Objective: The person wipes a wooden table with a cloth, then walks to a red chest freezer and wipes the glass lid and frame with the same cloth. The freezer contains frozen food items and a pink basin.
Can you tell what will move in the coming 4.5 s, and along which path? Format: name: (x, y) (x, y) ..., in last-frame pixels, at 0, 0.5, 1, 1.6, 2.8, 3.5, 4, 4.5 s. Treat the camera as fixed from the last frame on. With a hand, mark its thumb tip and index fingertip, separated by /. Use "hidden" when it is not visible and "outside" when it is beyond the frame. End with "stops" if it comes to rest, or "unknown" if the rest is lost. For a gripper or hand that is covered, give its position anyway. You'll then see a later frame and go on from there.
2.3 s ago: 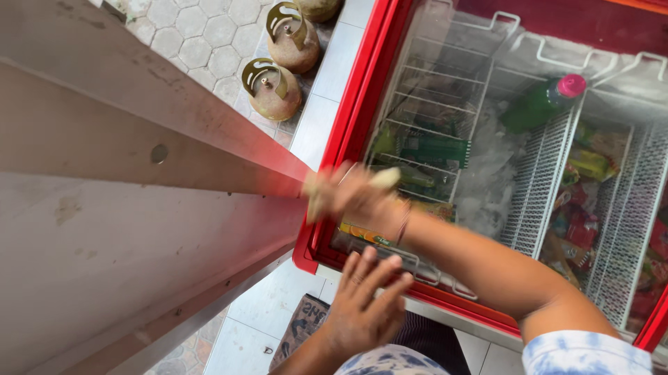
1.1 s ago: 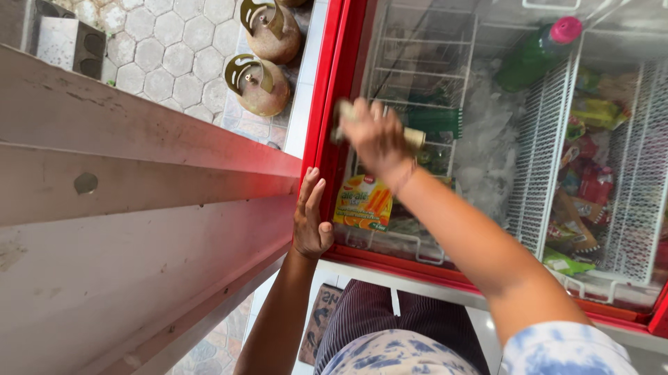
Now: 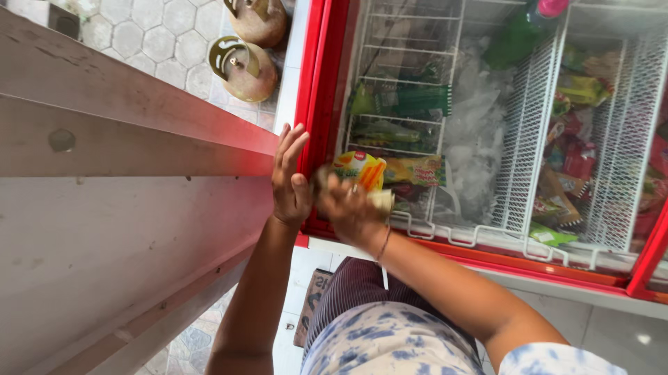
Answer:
pale yellow-green cloth: (353, 195) (365, 219) (351, 229) (368, 234) (479, 279) (500, 261) (515, 222) (433, 210)
left hand: (300, 171)/(305, 133) (338, 181)/(339, 148) (344, 184)/(342, 147) (339, 181)/(338, 145) (462, 267)/(457, 227) (446, 234)/(463, 221) (417, 201)/(422, 178) (383, 196)/(388, 174)
right hand: (337, 200)/(331, 188) (334, 226)/(321, 215) (333, 245)/(320, 233) (356, 246)/(341, 239) (512, 275)/(495, 252) (557, 253)/(549, 238) (467, 235)/(491, 191) (397, 241)/(393, 204)

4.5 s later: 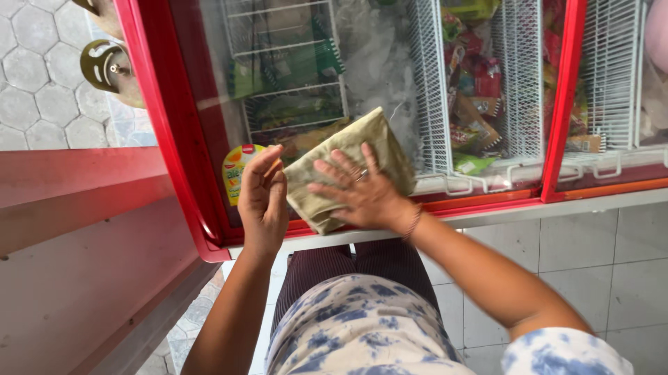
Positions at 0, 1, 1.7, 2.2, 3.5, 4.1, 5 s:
pale yellow-green cloth: (350, 170) (293, 160) (415, 185) (513, 182) outside (500, 33) outside
left hand: (280, 175)/(276, 152) (249, 183)/(246, 165) (320, 168)/(326, 150) (382, 170)/(394, 155) (471, 113)/(484, 89) (444, 98)/(456, 70) outside
right hand: (325, 212)/(307, 177) (271, 216)/(253, 187) (397, 187)/(417, 154) (478, 191)/(514, 166) outside (446, 77)/(459, 20) outside

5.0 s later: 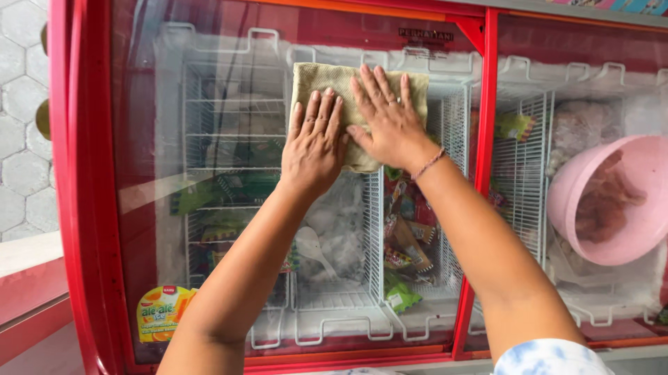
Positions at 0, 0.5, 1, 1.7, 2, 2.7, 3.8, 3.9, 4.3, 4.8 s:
pale yellow-green cloth: (358, 112) (382, 253) (354, 79) (398, 211) (405, 97) (411, 210) (416, 205) (413, 246) (423, 271) (412, 310)
left hand: (345, 135)/(336, 98) (363, 293)/(359, 252) (331, 105)/(324, 68) (369, 240)/(371, 205) (381, 124)/(380, 90) (396, 233)/(406, 199) (396, 233)/(408, 201) (394, 274)/(407, 242) (402, 296)/(423, 267) (395, 340)/(418, 313)
right hand: (350, 130)/(354, 78) (366, 281)/(367, 238) (338, 99)/(325, 61) (380, 231)/(379, 193) (390, 119)/(387, 79) (407, 226)/(416, 190) (411, 227)/(423, 195) (408, 270)/(420, 237) (406, 302)/(431, 275) (399, 347)/(421, 322)

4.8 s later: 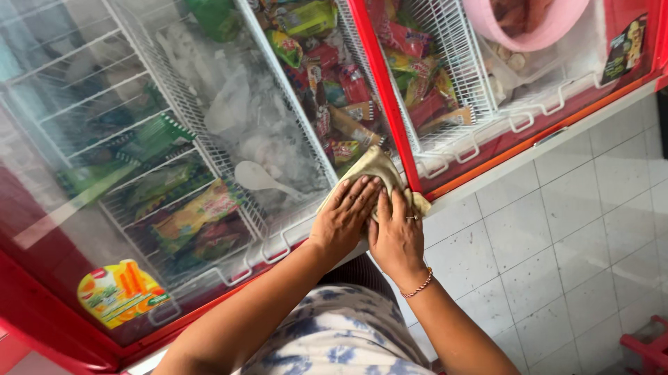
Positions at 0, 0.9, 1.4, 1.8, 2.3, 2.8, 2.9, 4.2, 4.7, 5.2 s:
pale yellow-green cloth: (372, 187) (329, 249) (373, 242) (376, 242) (403, 235) (276, 286) (255, 296) (221, 329) (322, 279) (393, 237)
left hand: (366, 221)/(377, 187) (315, 291)/(324, 259) (371, 280)/(376, 250) (374, 286)/(384, 253) (399, 272)/(406, 244) (276, 320)/(274, 292) (252, 330)/(251, 302) (241, 349)/(220, 329) (330, 315)/(325, 286) (401, 277)/(401, 245)
right hand: (371, 226)/(383, 195) (327, 279)/(332, 268) (378, 275)/(384, 255) (407, 260)/(398, 254) (414, 261)/(412, 253) (293, 308)/(282, 305) (269, 319)/(256, 317) (247, 352)/(230, 351) (352, 300)/(336, 299) (424, 258)/(411, 253)

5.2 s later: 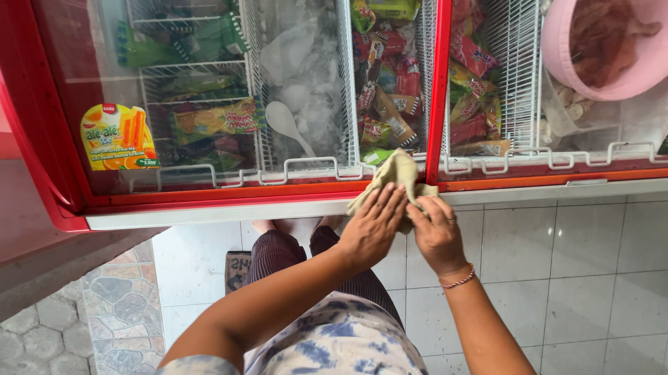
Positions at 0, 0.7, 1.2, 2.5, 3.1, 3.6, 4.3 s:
pale yellow-green cloth: (397, 185) (328, 190) (230, 197) (284, 118) outside outside outside
left hand: (390, 227)/(402, 194) (306, 228)/(317, 196) (214, 231)/(220, 202) (249, 163)/(247, 131) (263, 162)/(247, 132) (289, 143)/(273, 111) (306, 129)/(294, 95)
right hand: (418, 217)/(408, 204) (331, 215)/(324, 197) (235, 216)/(225, 201) (260, 171)/(251, 131) outside outside outside

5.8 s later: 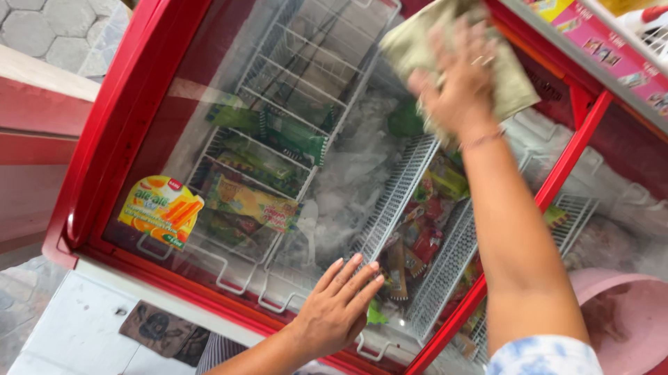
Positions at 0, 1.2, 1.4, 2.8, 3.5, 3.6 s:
pale yellow-green cloth: (459, 65) (320, 110) (393, 25) outside (456, 111) (387, 82)
left hand: (363, 311)/(378, 277) (350, 319)/(366, 283) (345, 313)/(360, 279) (340, 301)/(354, 276) (307, 321)/(328, 300) (294, 322)/(313, 300)
right hand: (409, 79)/(429, 27) (305, 163)/(290, 120) (343, 23)/outside outside (428, 97)/(469, 80) (353, 78)/(389, 50)

